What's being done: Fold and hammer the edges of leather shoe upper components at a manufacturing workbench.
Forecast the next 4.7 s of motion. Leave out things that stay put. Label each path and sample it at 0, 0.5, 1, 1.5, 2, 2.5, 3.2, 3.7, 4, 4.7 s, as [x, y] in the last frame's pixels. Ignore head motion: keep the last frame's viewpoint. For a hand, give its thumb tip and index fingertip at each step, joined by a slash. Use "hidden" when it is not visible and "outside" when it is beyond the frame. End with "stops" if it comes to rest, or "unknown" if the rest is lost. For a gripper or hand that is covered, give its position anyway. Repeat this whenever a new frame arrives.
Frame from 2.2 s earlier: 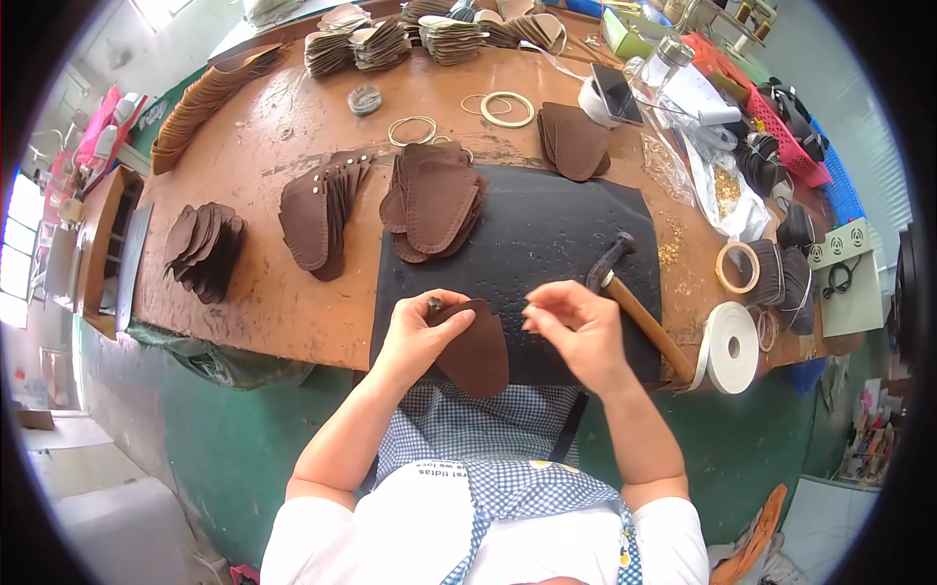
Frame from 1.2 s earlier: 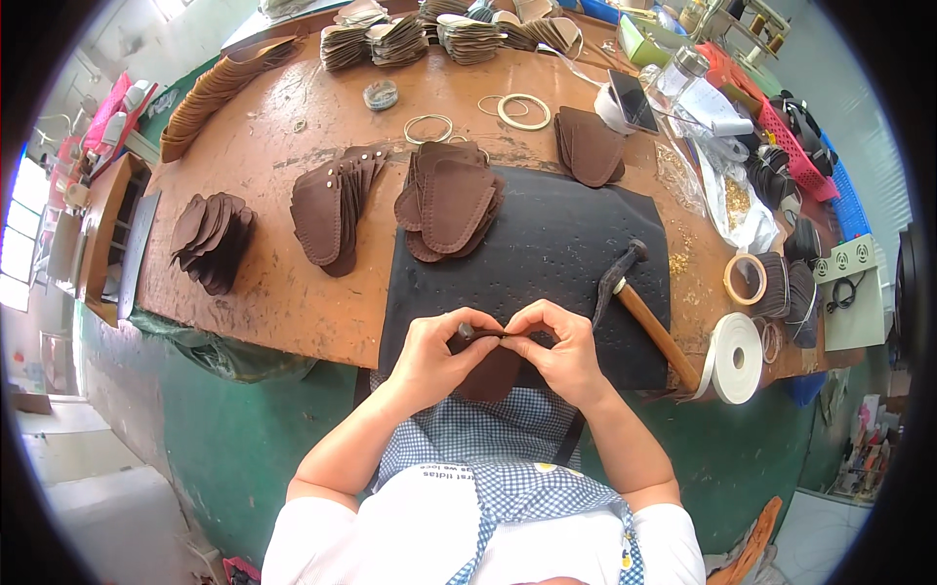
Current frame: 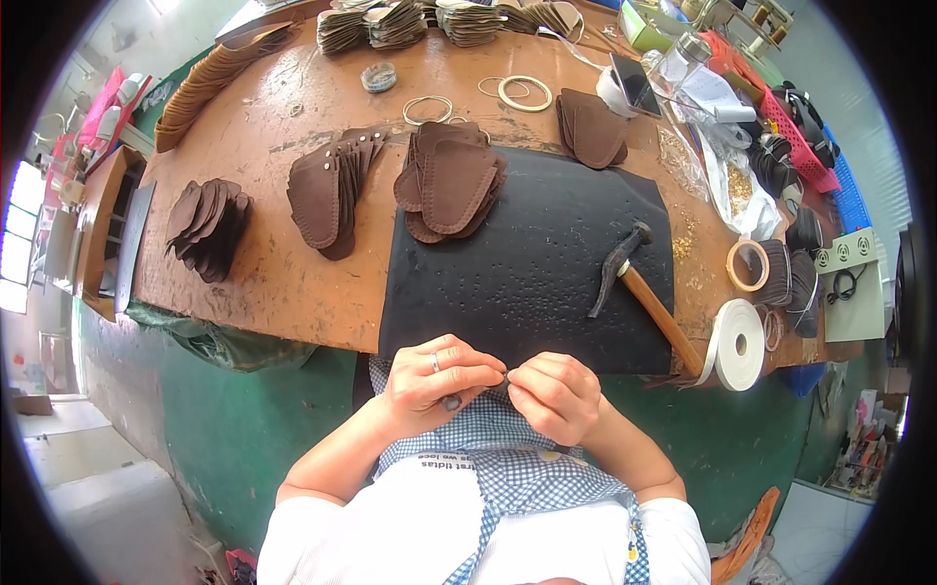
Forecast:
small metal setting punch: [451, 402] [438, 334] [438, 322] [444, 319] [444, 319] [450, 316] [454, 312] [449, 312] [449, 313] [396, 288]
brown leather shoe piece: [495, 389] [481, 382] [478, 371] [482, 362] [480, 378] [485, 365] [489, 363] [488, 362] [491, 363] [454, 267]
left hand: [486, 383]/[496, 375] [485, 349]/[481, 345] [482, 333]/[479, 330] [484, 326]/[481, 326] [480, 335]/[484, 331] [486, 330]/[490, 324] [495, 322]/[487, 327] [490, 319]/[484, 325] [490, 325]/[481, 324] [428, 262]/[433, 257]
right hand: [508, 387]/[514, 387] [495, 354]/[503, 334] [500, 340]/[499, 318] [501, 335]/[501, 325] [505, 341]/[499, 331] [507, 335]/[495, 331] [500, 338]/[506, 304] [498, 330]/[511, 300] [499, 331]/[509, 300] [656, 211]/[656, 207]

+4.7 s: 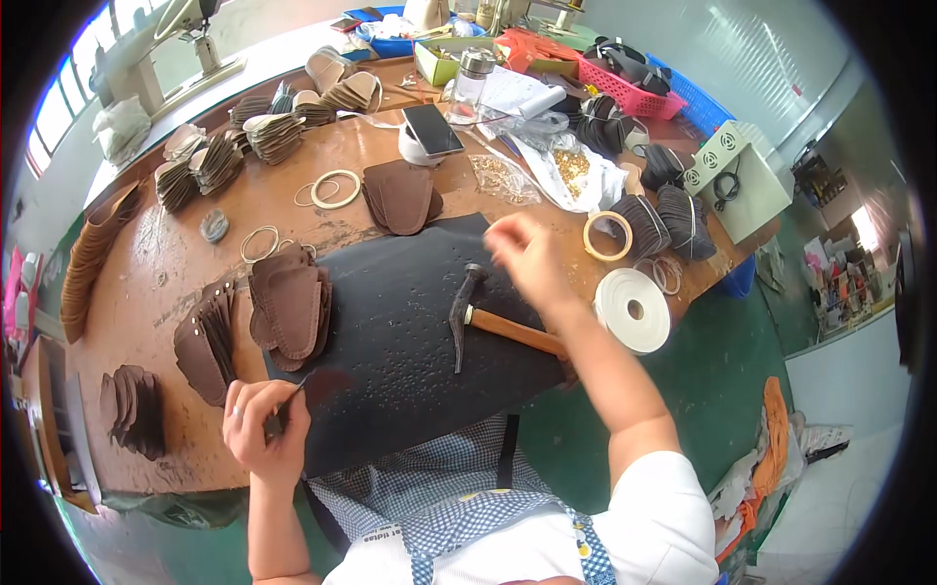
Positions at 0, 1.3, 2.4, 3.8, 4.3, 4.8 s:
wooden-handled hammer: [495, 325] [495, 325] [495, 325] [506, 318] [451, 387] [443, 404]
small metal setting punch: [274, 424] hidden hidden [333, 418] [360, 409] [364, 405]
brown leather shoe piece: [310, 389] [332, 408] [330, 406] [363, 445] stops
small brass eyelet: hidden hidden [371, 424] [368, 404] stops
left hand: [291, 392]/[287, 389] [371, 466]/[370, 432] [378, 464]/[371, 433] [347, 414]/[343, 403] [365, 412]/[368, 398] [367, 409]/[369, 399]
right hand: [488, 240]/[487, 237] [381, 421]/[374, 419] [384, 417]/[379, 414] [513, 329]/[516, 312] [462, 401]/[461, 388] [449, 415]/[468, 409]

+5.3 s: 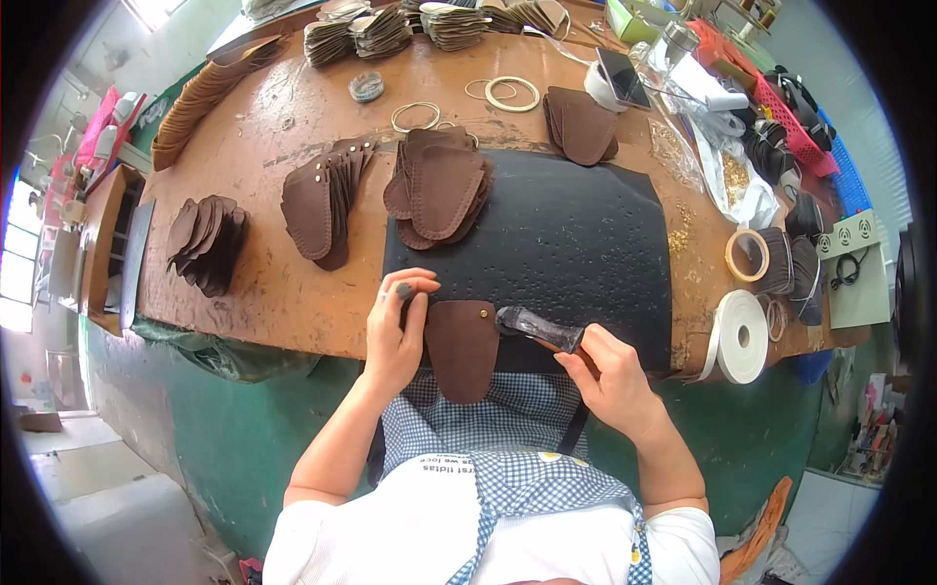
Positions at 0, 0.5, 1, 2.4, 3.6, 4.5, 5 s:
wooden-handled hammer: [561, 341] [559, 340] [558, 339] [605, 286] [618, 294] stops
small metal setting punch: [404, 295] [449, 299] [479, 307] hidden hidden [413, 279] [438, 277]
brown leather shoe piece: [464, 350] [464, 350] [464, 350] [461, 350] [289, 220] stops
brown leather shoe piece: [444, 187] [444, 187] [444, 187] [444, 187] [446, 190] [453, 326] [465, 325]
small brass eyelet: [485, 313] hidden hidden [477, 311] hidden [305, 183] [305, 183]
left hand: [425, 296]/[430, 286] [472, 309]/[470, 297] [483, 313]/[480, 304] [448, 311]/[435, 292] [446, 176]/[436, 144] [445, 290]/[444, 281] [464, 292]/[463, 284]
right hand: [560, 354]/[578, 355] [560, 354]/[576, 356] [562, 353]/[574, 351] [615, 299]/[621, 276] [606, 293]/[610, 274] [680, 241]/[679, 232] [572, 277]/[567, 271]

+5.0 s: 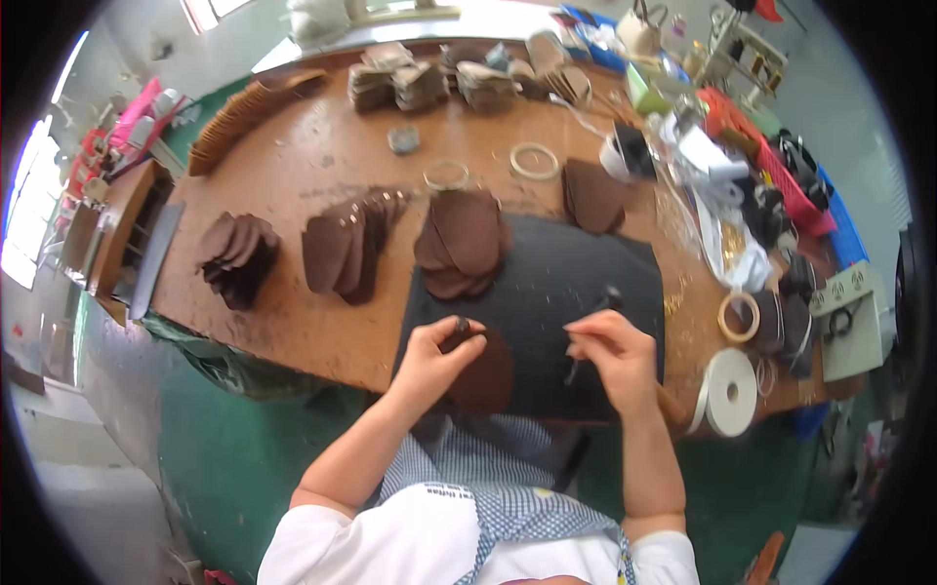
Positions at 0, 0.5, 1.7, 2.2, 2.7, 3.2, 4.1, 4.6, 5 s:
small metal setting punch: [460, 328] [476, 347] [488, 351] [486, 350] [492, 358] [475, 357] [478, 344] stops
brown leather shoe piece: [480, 371] [487, 393] [493, 395] [496, 393] [489, 398] stops
left hand: [482, 343]/[481, 337] [494, 362]/[497, 354] [503, 366]/[506, 360] [503, 365]/[504, 358] [503, 372]/[501, 363] [495, 378]/[491, 370] [499, 358]/[493, 363] stops
right hand: [578, 338]/[574, 333] [509, 368]/[508, 360] [520, 369]/[522, 362] [518, 369]/[522, 363] [518, 376]/[521, 366] [503, 379]/[509, 362] [504, 369]/[511, 341] [508, 367]/[511, 352] [514, 368]/[512, 360]

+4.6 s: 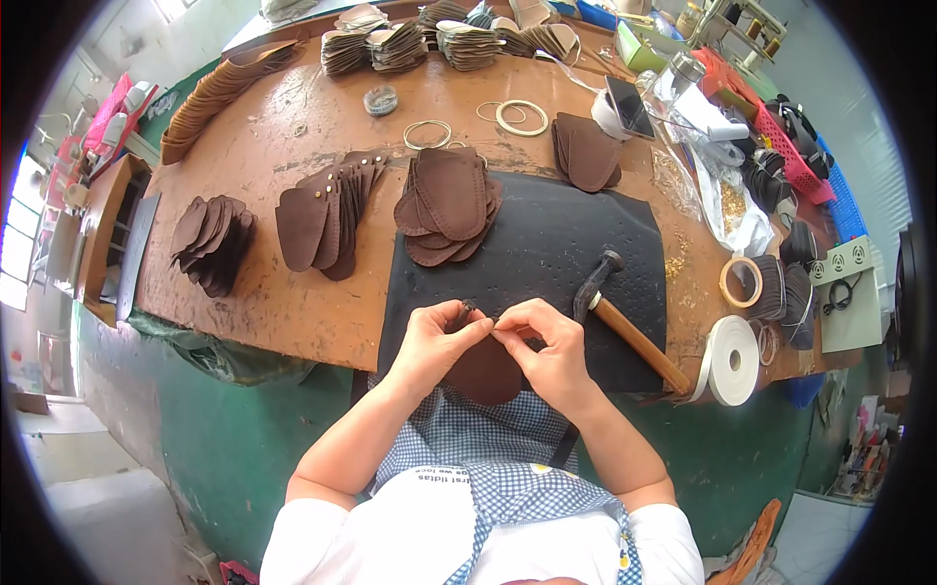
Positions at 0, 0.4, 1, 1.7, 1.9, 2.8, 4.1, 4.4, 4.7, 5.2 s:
small metal setting punch: [466, 310] [468, 314] [467, 317] [468, 314] [473, 313] [469, 370] hidden hidden hidden hidden
brown leather shoe piece: [485, 367] [480, 376] [476, 383] [477, 371] [488, 374] [480, 315] [453, 322] stops
left hand: [487, 323]/[483, 326] [483, 329]/[486, 324] [485, 337]/[488, 332] [488, 333]/[485, 332] [489, 335]/[484, 334] [460, 353]/[481, 341] [461, 387]/[484, 359] [463, 393]/[488, 358] [461, 395]/[484, 360] [459, 401]/[482, 368]
right hand: [498, 334]/[501, 318] [506, 335]/[502, 327] [504, 346]/[498, 337] [499, 339]/[503, 311] [500, 342]/[511, 311] [679, 517]/[751, 485] [582, 297]/[576, 290] [505, 341]/[499, 336] [499, 351]/[497, 346] [490, 355]/[490, 349]

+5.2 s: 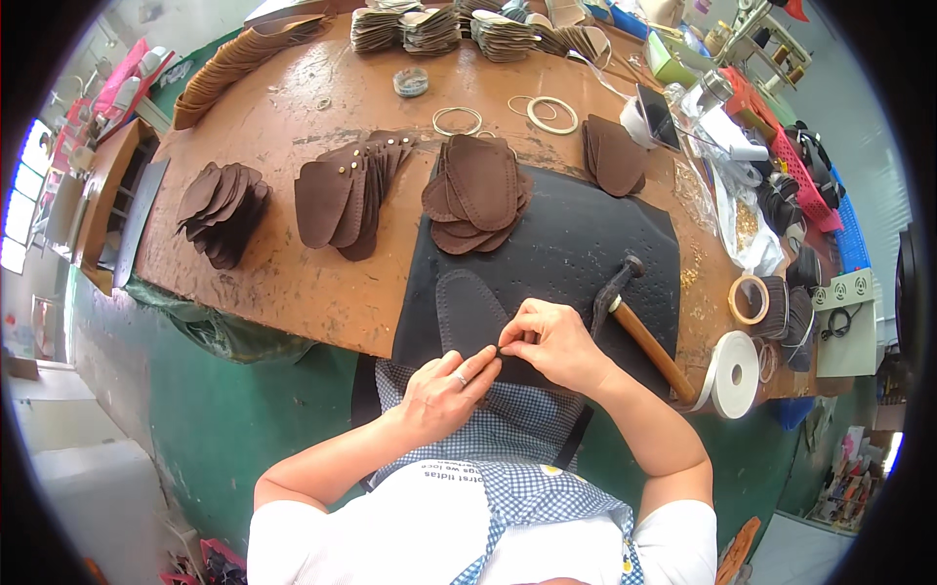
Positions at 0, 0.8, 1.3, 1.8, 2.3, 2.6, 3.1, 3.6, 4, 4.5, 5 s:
wooden-handled hammer: [634, 326] [634, 326] [634, 326] [630, 323] [632, 317] [588, 342] [585, 335] [584, 332] [584, 318] [629, 297] [620, 302]
small metal setting punch: hidden hidden [429, 320] [436, 299] [439, 295] [429, 294] [473, 287] [490, 292] [499, 297] [500, 296] [458, 278]
brown leather shoe piece: [470, 313] [479, 331] [492, 344] [497, 351] stops
small brass eyelet: hidden [504, 362] [496, 305] stops
left hand: [469, 393]/[497, 361] [458, 383]/[471, 369] [456, 310]/[452, 311] [455, 300]/[451, 291] [456, 285]/[466, 279] [446, 295]/[444, 285] [490, 299]/[488, 291] [500, 305]/[493, 296] [505, 307]/[497, 298] [507, 305]/[491, 297] [480, 289]/[483, 284]
right hand: [506, 348]/[506, 343] [553, 350]/[552, 345] [620, 332]/[622, 326] [631, 336]/[645, 319] [627, 333]/[628, 330] [588, 358]/[590, 350] [584, 352]/[590, 346] [586, 348]/[590, 339] [591, 340]/[594, 324] [622, 330]/[619, 278] [621, 321]/[635, 282]

